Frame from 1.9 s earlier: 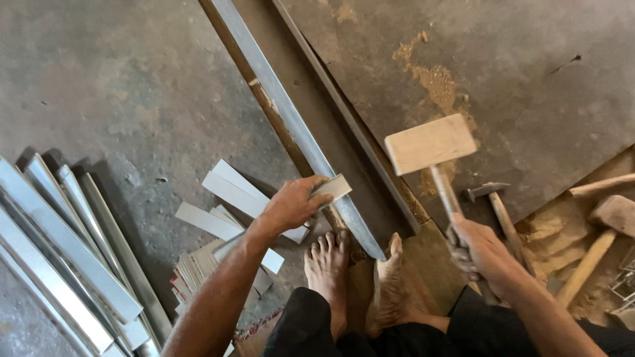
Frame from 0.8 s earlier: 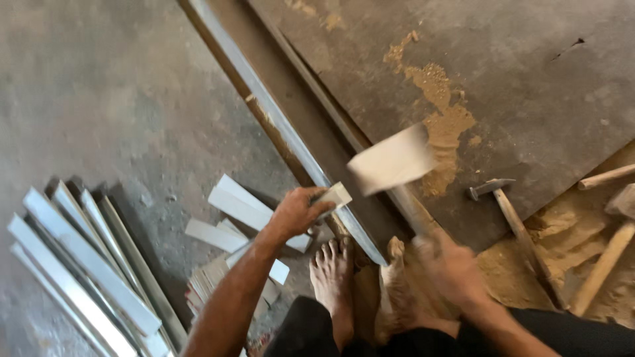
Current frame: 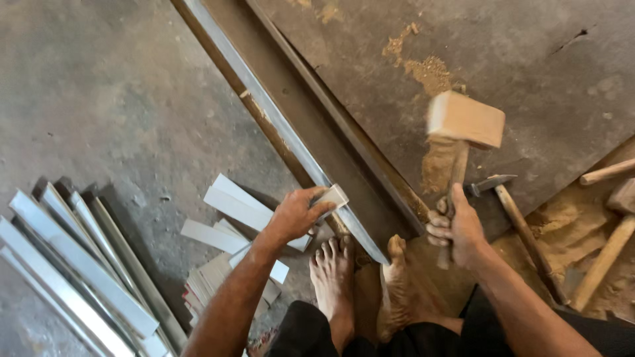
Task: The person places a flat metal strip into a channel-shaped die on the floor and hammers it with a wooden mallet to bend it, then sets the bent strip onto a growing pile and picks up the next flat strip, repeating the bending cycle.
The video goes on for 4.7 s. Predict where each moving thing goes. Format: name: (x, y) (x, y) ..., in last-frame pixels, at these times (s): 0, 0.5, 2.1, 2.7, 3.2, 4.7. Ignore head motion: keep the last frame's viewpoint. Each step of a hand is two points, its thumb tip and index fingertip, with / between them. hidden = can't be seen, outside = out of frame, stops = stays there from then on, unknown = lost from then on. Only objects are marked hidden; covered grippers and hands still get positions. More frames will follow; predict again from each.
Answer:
wooden mallet: (462, 139) (453, 154) hidden (444, 170) stops
narrow folded metal strip: (317, 207) (317, 199) outside outside hidden hidden
stack of flat metal strips: (246, 205) (246, 205) (246, 205) (246, 205) (246, 205) (145, 123)
single flat metal strip: (228, 245) (228, 245) (228, 245) (228, 245) (236, 239) (182, 226)
left hand: (332, 204)/(328, 193) (318, 206)/(317, 186) outside outside (208, 235)/(183, 237) (111, 200)/(148, 187)
right hand: (441, 203)/(433, 224) (468, 216)/(466, 229) (401, 252)/(404, 244) (393, 304)/(398, 296) (421, 258)/(431, 255) (245, 203)/(258, 173)

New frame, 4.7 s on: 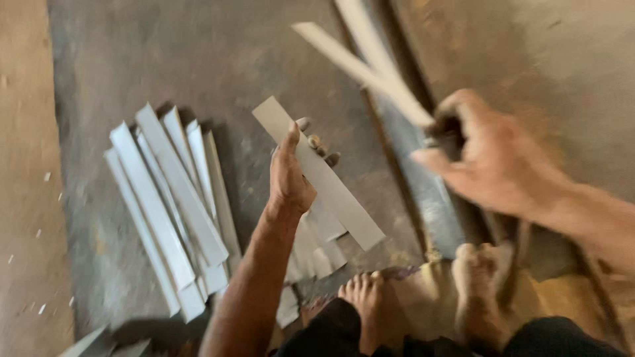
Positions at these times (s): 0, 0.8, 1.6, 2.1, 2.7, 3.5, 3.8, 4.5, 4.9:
wooden mallet: (533, 206) (533, 206) (533, 206) (533, 206) (533, 206) (525, 212) (581, 167) (496, 192) (482, 195)
stack of flat metal strips: (382, 69) (489, 109) (410, 142) (411, 150) (396, 154) (406, 134) (405, 135) (414, 151) (429, 190)
left hand: (292, 127)/(311, 130) (523, 125)/(516, 122) (404, 123)/(404, 120) (406, 142)/(409, 161) (397, 145)/(393, 157) (405, 131)/(406, 145) (404, 133)/(404, 144) (414, 150)/(410, 161) (425, 184)/(424, 195)
right hand: (419, 157)/(436, 137) (458, 179)/(449, 162) (437, 213)/(439, 179) (439, 215)/(437, 183) (504, 232)/(522, 228) (514, 248)/(516, 254) (533, 237)/(522, 244) (508, 247)/(514, 252) (500, 235)/(503, 246)

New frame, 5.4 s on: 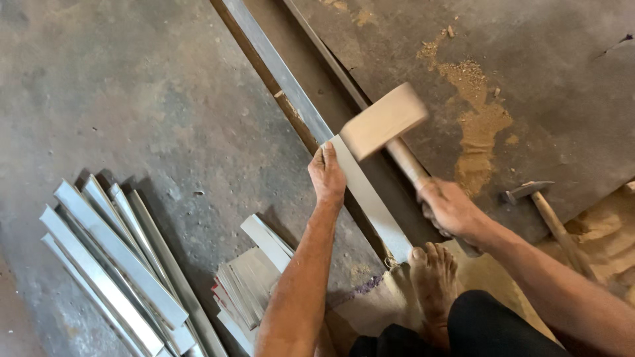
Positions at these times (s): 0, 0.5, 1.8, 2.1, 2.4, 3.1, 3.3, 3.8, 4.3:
wooden mallet: (390, 134) (432, 101) (573, 119) (496, 72) (409, 156) (493, 114) (486, 122) (536, 109) (437, 170)
stack of flat metal strips: (368, 198) (369, 199) (366, 201) (367, 202) (367, 200) (326, 167) (336, 155) stops
left hand: (327, 143)/(340, 149) (328, 143)/(341, 148) (327, 143)/(336, 152) (326, 143)/(334, 148) (348, 172)/(357, 185) (309, 144)/(320, 162) (324, 133)/(330, 153) stops
right hand: (431, 182)/(428, 197) (424, 172)/(426, 161) (462, 196)/(464, 188) (437, 163)/(447, 160) (425, 203)/(438, 205) (493, 207)/(487, 212) (489, 209)/(480, 217) (476, 211)/(467, 225) (461, 227)/(459, 228)

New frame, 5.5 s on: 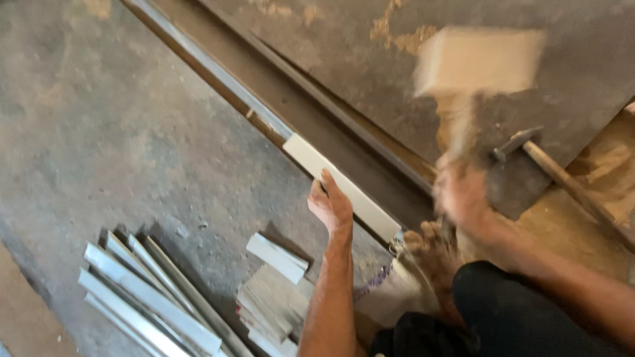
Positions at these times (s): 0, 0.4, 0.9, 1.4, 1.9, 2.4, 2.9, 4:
wooden mallet: (475, 77) (353, 126) (430, 96) (430, 96) (431, 109) (454, 164) (396, 146) (378, 68)
stack of flat metal strips: (343, 188) (346, 191) (361, 243) (311, 153) (300, 150) (301, 146) (307, 149) (355, 189)
left hand: (324, 169)/(332, 191) (326, 171)/(336, 192) (379, 213)/(377, 225) (334, 189)/(339, 194) (324, 170)/(329, 171) (323, 166)/(328, 166) (333, 172)/(336, 173) (314, 153)/(318, 152)
right hand: (427, 171)/(427, 163) (408, 166)/(409, 177) (399, 166)/(399, 158) (396, 179)/(399, 172) (445, 163)/(461, 164) (448, 194)/(440, 194) (436, 194)/(442, 195) (438, 157)/(441, 163)

